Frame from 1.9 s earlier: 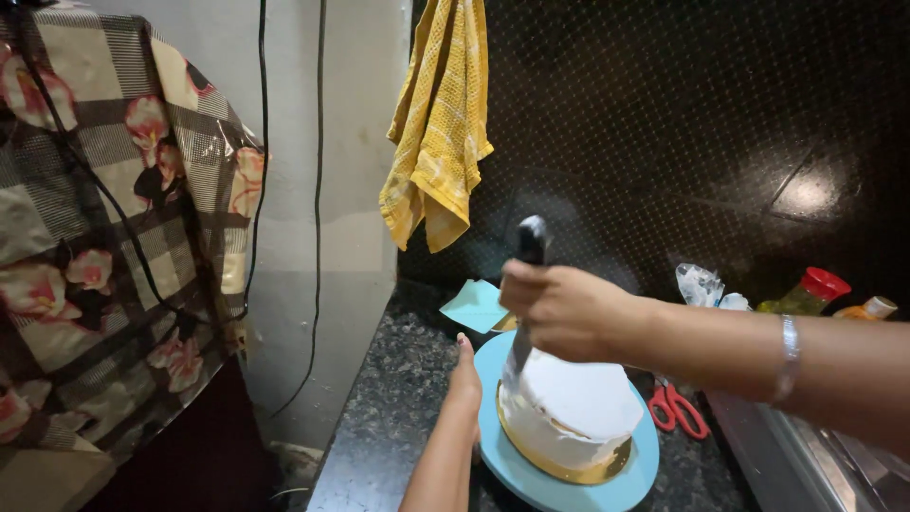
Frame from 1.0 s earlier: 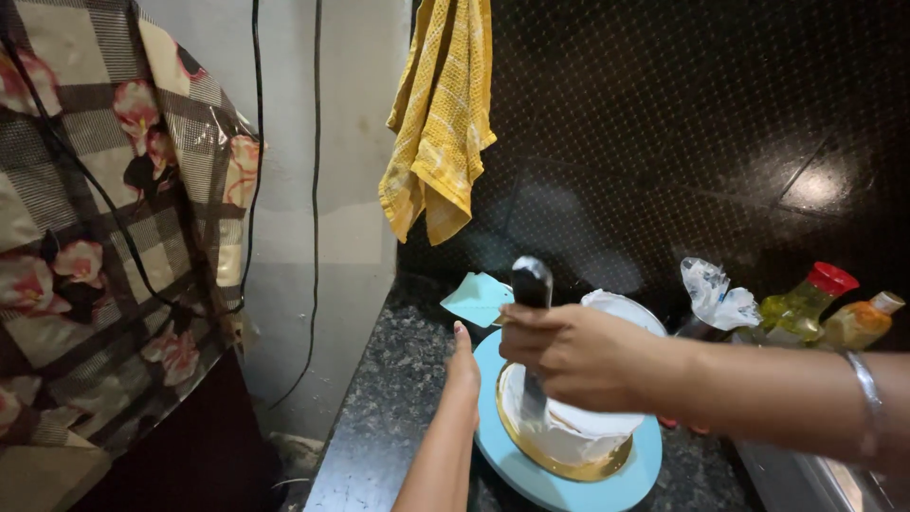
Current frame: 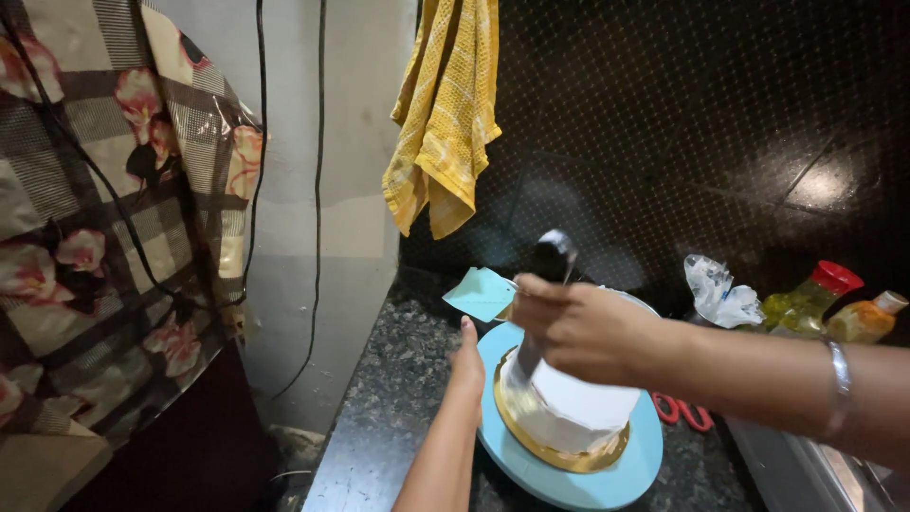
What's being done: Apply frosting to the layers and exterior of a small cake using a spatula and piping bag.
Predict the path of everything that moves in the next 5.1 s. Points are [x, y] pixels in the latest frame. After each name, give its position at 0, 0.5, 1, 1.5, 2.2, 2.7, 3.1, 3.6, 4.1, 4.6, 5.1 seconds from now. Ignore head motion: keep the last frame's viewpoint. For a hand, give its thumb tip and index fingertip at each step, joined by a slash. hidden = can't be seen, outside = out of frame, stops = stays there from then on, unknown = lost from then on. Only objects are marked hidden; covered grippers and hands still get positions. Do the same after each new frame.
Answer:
black-handled offset spatula: [536, 327] [546, 319] [553, 384] [718, 260] [689, 293] [692, 315] [685, 319] [677, 319] [719, 294] [663, 305] [631, 317]
light blue cake turntable: [567, 417] [566, 417] [570, 419] [553, 393] stops
white frosted cake on gold board: [566, 400] [565, 399] [567, 400] [555, 368] stops
left hand: [464, 318]/[473, 346] [467, 318]/[482, 340] [452, 313]/[483, 327] [496, 261]/[511, 294] [585, 235]/[578, 265] [605, 262]/[588, 284] [598, 265]/[579, 288] [604, 259]/[584, 285] [562, 222]/[543, 252] [527, 234]/[510, 273] [623, 298]/[583, 306]
right hand: [561, 349]/[547, 319] [567, 353]/[585, 344] [572, 396]/[585, 374] [710, 259]/[704, 267] [688, 296]/[690, 293] [700, 317]/[692, 322] [681, 319]/[677, 318] [669, 318]/[671, 331] [714, 285]/[719, 302] [666, 303]/[652, 297] [622, 325]/[614, 304]

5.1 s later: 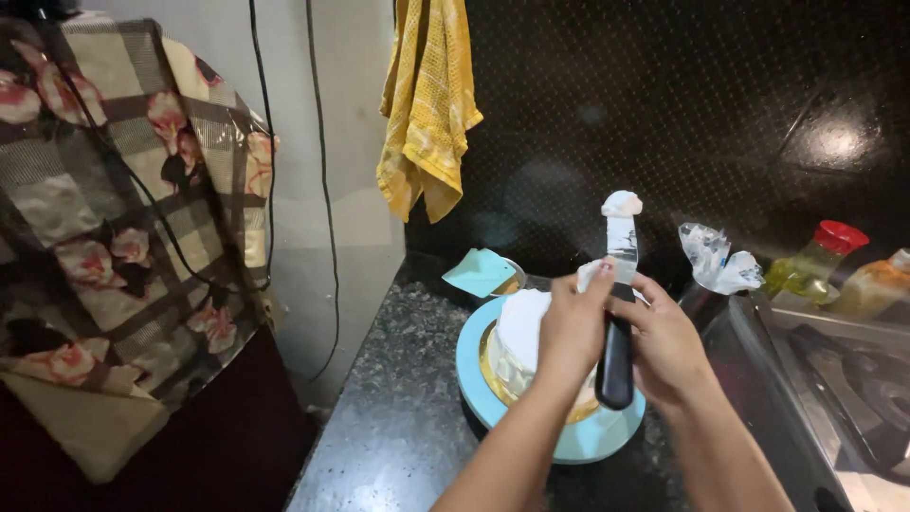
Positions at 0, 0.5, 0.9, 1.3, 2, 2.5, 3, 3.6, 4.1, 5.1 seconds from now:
black-handled offset spatula: [620, 290] [603, 288] [603, 292] [607, 293] [604, 292] [602, 293] [606, 297] [637, 279] [598, 262] [496, 266]
left hand: [606, 271]/[576, 283] [620, 285]/[596, 294] [623, 291]/[590, 296] [625, 290]/[589, 292] [627, 286]/[582, 290] [625, 291]/[581, 293] [628, 294]/[582, 294] [492, 264]/[494, 280] [446, 312]/[487, 321] [442, 312]/[483, 322]
right hand: [610, 299]/[603, 278] [592, 293]/[582, 283] [592, 297]/[581, 279] [597, 297]/[585, 280] [597, 295]/[585, 282] [595, 298]/[584, 283] [598, 302]/[586, 281] [642, 276]/[626, 263] [629, 252]/[583, 271] [502, 290]/[519, 283]

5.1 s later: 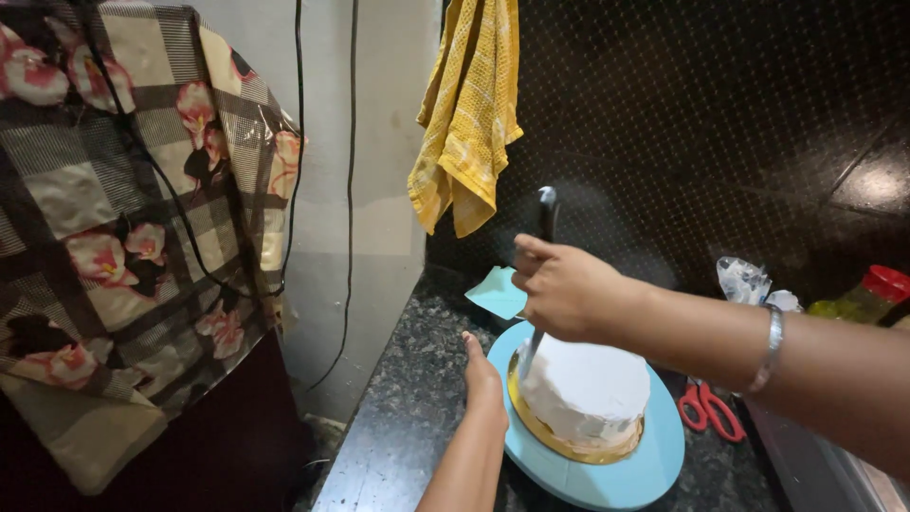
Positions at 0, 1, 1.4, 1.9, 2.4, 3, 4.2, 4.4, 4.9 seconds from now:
black-handled offset spatula: [540, 294] [539, 305] [542, 305] [551, 312] [561, 332] [559, 318] [733, 280] [719, 297] [699, 321]
left hand: [467, 334]/[506, 347] [470, 334]/[504, 346] [475, 330]/[505, 341] [476, 320]/[509, 332] [469, 318]/[496, 331] [478, 315]/[496, 333] [582, 229]/[571, 262] [619, 238]/[602, 266] [632, 258]/[608, 288]
right hand: [545, 320]/[562, 315] [544, 325]/[559, 318] [555, 329]/[570, 315] [565, 339]/[578, 319] [571, 359]/[590, 343] [578, 345]/[581, 324] [733, 279]/[741, 280] [717, 296]/[715, 295] [689, 319]/[691, 318]

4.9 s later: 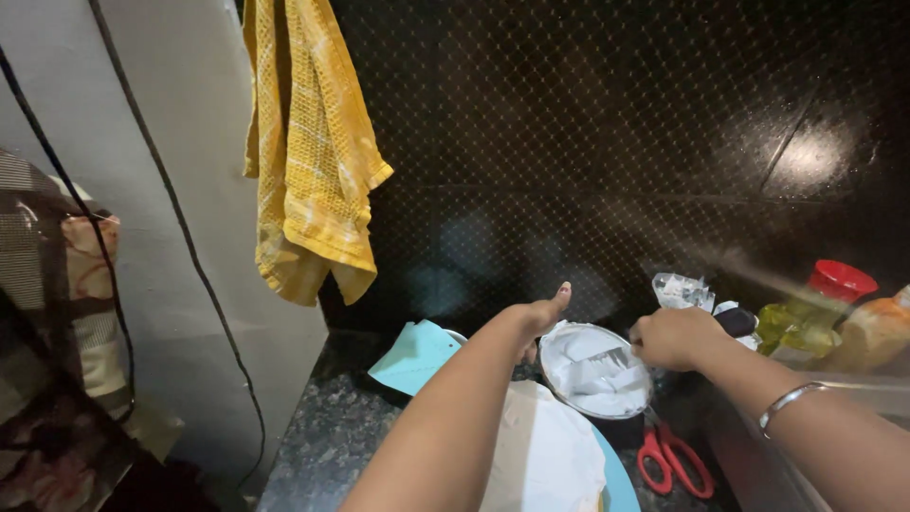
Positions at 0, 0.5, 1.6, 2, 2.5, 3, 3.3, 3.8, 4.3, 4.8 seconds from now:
black-handled offset spatula: [648, 350] [654, 362] [487, 344] [455, 409] [458, 395] [478, 365] [471, 425] [481, 446] [493, 452] [485, 421]
light blue cake turntable: [529, 485] [529, 485] [536, 472] [535, 479] [544, 483] [546, 491] [544, 497] [533, 487] stops
white frosted cake on gold board: [533, 457] [533, 457] [540, 437] [539, 444] [547, 452] [550, 460] [543, 465] [536, 455] [534, 460] [541, 469]
left hand: [567, 288]/[552, 318] [558, 281]/[540, 310] [395, 376]/[435, 379] [407, 384]/[452, 390] [421, 385]/[458, 392] [421, 390]/[464, 395] [418, 378]/[460, 380] [409, 367]/[449, 372] [398, 361]/[436, 373] [413, 368]/[441, 378]
right hand: [637, 352]/[640, 346] [643, 360]/[653, 375] [508, 358]/[504, 364] [481, 434]/[496, 406] [480, 423]/[489, 392] [478, 392]/[486, 368] [491, 466]/[511, 440] [514, 477]/[527, 444] [522, 475]/[537, 443] [520, 443]/[521, 411]

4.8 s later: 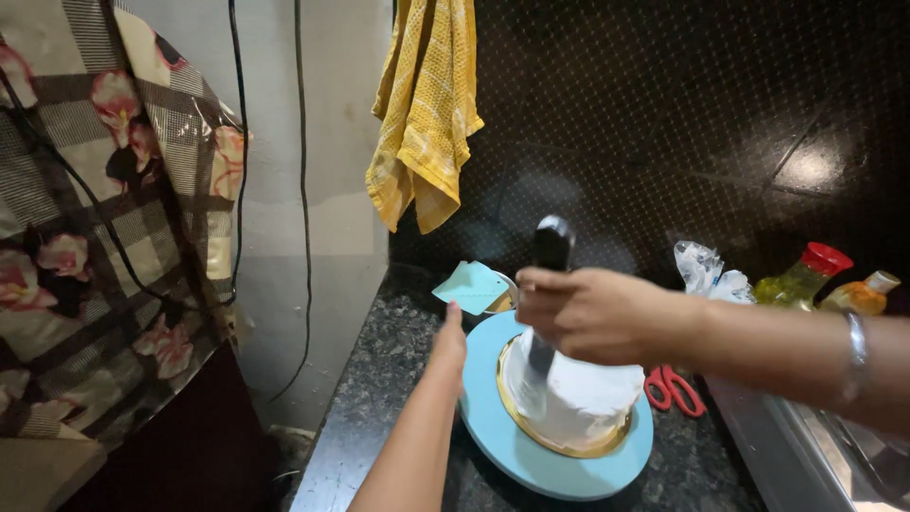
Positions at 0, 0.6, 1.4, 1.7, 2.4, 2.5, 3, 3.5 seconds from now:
black-handled offset spatula: [545, 321] [544, 314] [613, 264] [642, 256] [612, 301] [610, 309] [602, 326] [601, 321]
white frosted cake on gold board: [570, 384] [568, 385] [554, 385] [546, 373] stops
left hand: [453, 303]/[472, 319] [458, 304]/[476, 324] [433, 299]/[449, 316] [435, 298]/[451, 321] [490, 248]/[491, 260] [499, 251]/[500, 263] [485, 274]/[485, 283] [487, 280]/[489, 290]
right hand: [574, 337]/[575, 316] [561, 346]/[568, 324] [622, 266]/[599, 258] [633, 258]/[636, 257] [610, 321]/[610, 301] [609, 328]/[605, 312] [608, 343]/[598, 323] [582, 312]/[582, 292]

